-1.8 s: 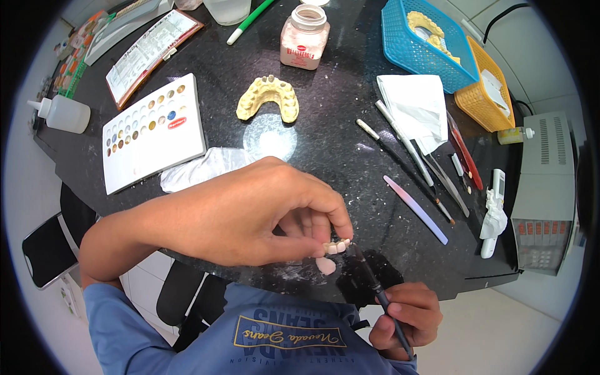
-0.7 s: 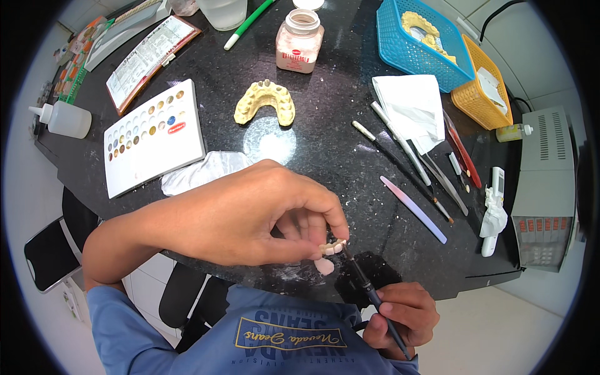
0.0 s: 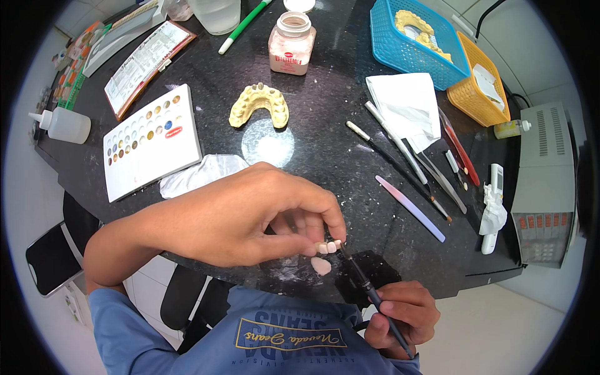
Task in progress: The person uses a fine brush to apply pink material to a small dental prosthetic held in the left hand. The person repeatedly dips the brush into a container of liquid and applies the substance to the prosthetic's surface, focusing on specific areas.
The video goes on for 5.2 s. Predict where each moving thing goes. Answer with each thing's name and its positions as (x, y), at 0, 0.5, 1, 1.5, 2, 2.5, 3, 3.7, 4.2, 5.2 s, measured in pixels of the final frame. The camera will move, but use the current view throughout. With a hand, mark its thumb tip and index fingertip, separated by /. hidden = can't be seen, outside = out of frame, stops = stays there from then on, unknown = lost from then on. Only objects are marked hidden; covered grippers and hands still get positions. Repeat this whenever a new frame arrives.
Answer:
right hand: (363, 312)/(385, 304) (369, 311)/(382, 299) (362, 310)/(375, 300) (361, 319)/(382, 309) (352, 308)/(377, 301) (352, 308)/(376, 302) stops

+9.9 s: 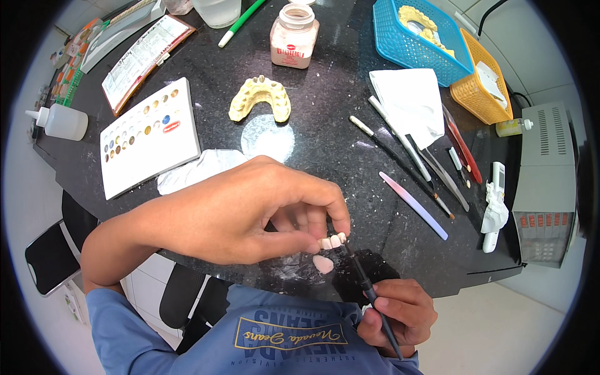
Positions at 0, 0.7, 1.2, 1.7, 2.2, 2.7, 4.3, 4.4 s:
black-handled fine brush: (373, 298) (373, 297) (373, 297) (372, 297) (399, 297) (381, 310) (373, 301) (372, 301)
right hand: (353, 308)/(377, 300) (352, 309)/(375, 300) (352, 307)/(375, 300) (352, 307)/(375, 298) (376, 309)/(397, 291) (361, 310)/(377, 301) (348, 309)/(377, 302) (348, 308)/(377, 302)

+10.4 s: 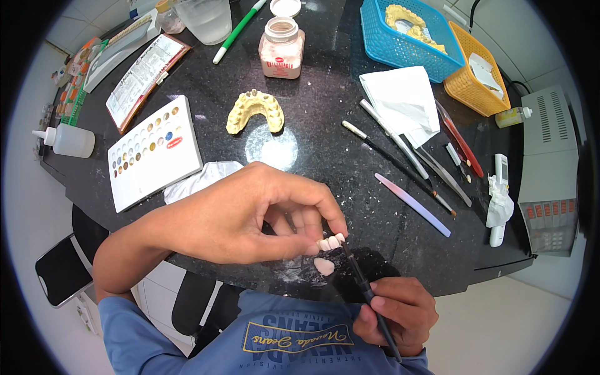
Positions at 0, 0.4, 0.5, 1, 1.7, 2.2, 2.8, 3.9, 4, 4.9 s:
black-handled fine brush: (371, 301) (372, 301) (372, 300) (373, 299) (371, 300) (390, 307) (387, 307) (378, 295) (380, 295) (390, 300)

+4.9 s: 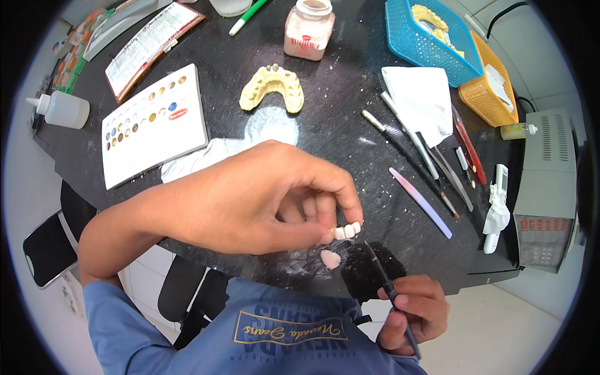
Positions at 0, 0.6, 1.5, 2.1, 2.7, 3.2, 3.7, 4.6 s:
right hand: (375, 308)/(397, 298) (369, 304)/(386, 293) stops

